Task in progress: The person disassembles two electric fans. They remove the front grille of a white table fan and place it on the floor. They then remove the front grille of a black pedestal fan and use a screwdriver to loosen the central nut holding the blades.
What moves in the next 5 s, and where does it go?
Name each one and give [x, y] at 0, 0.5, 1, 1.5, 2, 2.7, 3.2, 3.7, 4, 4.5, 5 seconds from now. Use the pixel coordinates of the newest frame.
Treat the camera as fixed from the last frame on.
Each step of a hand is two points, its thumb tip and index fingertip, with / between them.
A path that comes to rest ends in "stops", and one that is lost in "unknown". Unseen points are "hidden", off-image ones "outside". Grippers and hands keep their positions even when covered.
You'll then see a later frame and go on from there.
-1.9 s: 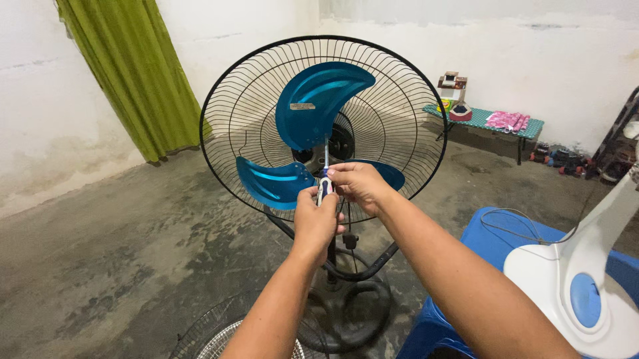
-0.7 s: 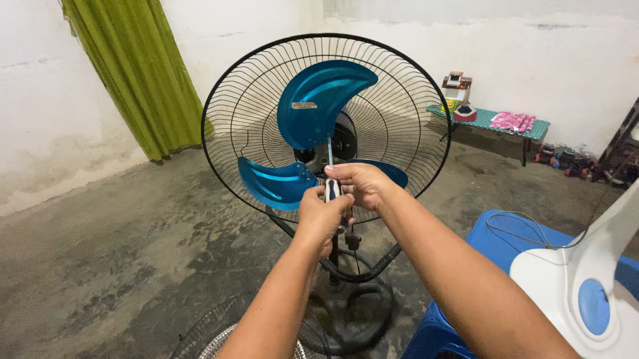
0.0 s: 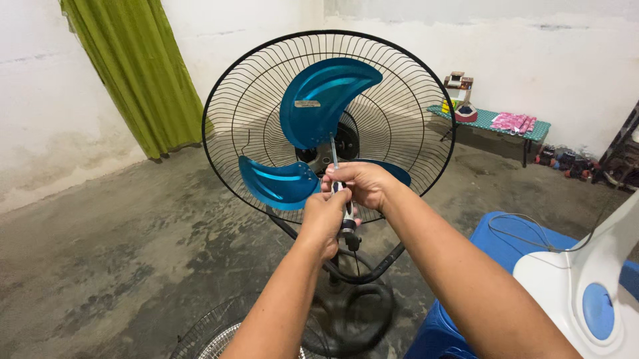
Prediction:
screwdriver with blue and white handle: [337, 179] [340, 181] [339, 181] [338, 179] [337, 180] [314, 180] [288, 123] [284, 99] [276, 101] [272, 108] [272, 108]
left hand: [349, 190]/[353, 198] [343, 191]/[352, 194] [345, 185]/[351, 193] [360, 187]/[354, 193] [341, 184]/[351, 191] [328, 193]/[323, 199] [299, 140]/[285, 126] [297, 115]/[286, 110] [289, 116]/[280, 114] [285, 122]/[277, 121] [284, 123]/[275, 121]
right hand: [329, 171]/[327, 169] [335, 163]/[330, 167] [334, 163]/[329, 167] [329, 164]/[331, 166] [330, 155]/[329, 170] [342, 151]/[341, 151] [339, 148]/[339, 148] [340, 147]/[339, 147] [336, 143]/[338, 141] [334, 141]/[339, 141] [333, 136]/[340, 140]

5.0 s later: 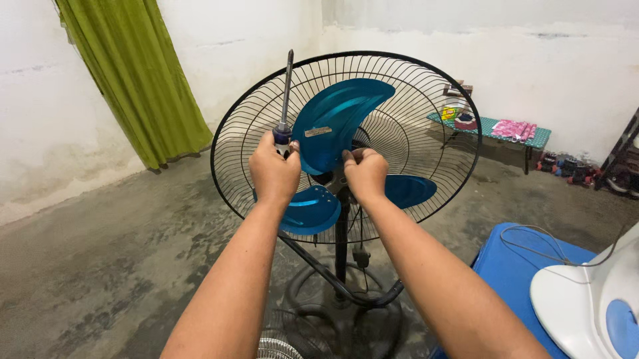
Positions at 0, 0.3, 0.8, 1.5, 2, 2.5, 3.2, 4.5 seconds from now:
screwdriver with blue and white handle: [283, 127] [281, 126] [281, 126] [255, 153] [251, 168] [251, 138] [245, 159] [340, 187]
left hand: [295, 143]/[286, 140] [295, 146]/[287, 142] [296, 142]/[287, 145] [274, 164]/[264, 165] [270, 178]/[262, 180] [265, 151]/[254, 146] [260, 170]/[250, 171] [347, 199]/[338, 183]
right hand: [345, 152]/[351, 156] [343, 154]/[347, 155] [344, 159]/[348, 157] [331, 158]/[338, 159] [327, 162]/[334, 162] [330, 158]/[336, 161] [326, 166]/[328, 162] [396, 201]/[399, 199]

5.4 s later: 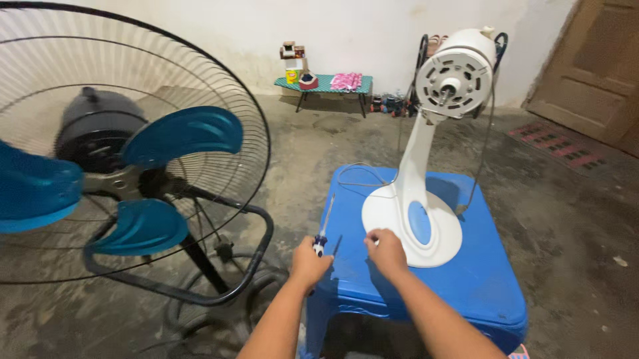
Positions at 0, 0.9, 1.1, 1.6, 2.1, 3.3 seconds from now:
screwdriver with blue and white handle: [321, 237] [334, 253] [332, 253] [312, 237] [252, 235] [126, 242]
small metal screw: [376, 241] [361, 263] hidden hidden hidden hidden
left hand: [331, 258]/[318, 247] [340, 275]/[329, 259] [338, 274]/[327, 261] [318, 255]/[309, 249] [267, 242]/[254, 237] [151, 256]/[137, 256]
right hand: [367, 242]/[370, 239] [360, 265]/[360, 261] [363, 264]/[362, 255] [342, 226]/[347, 211] [274, 220]/[276, 203] [147, 197]/[125, 166]

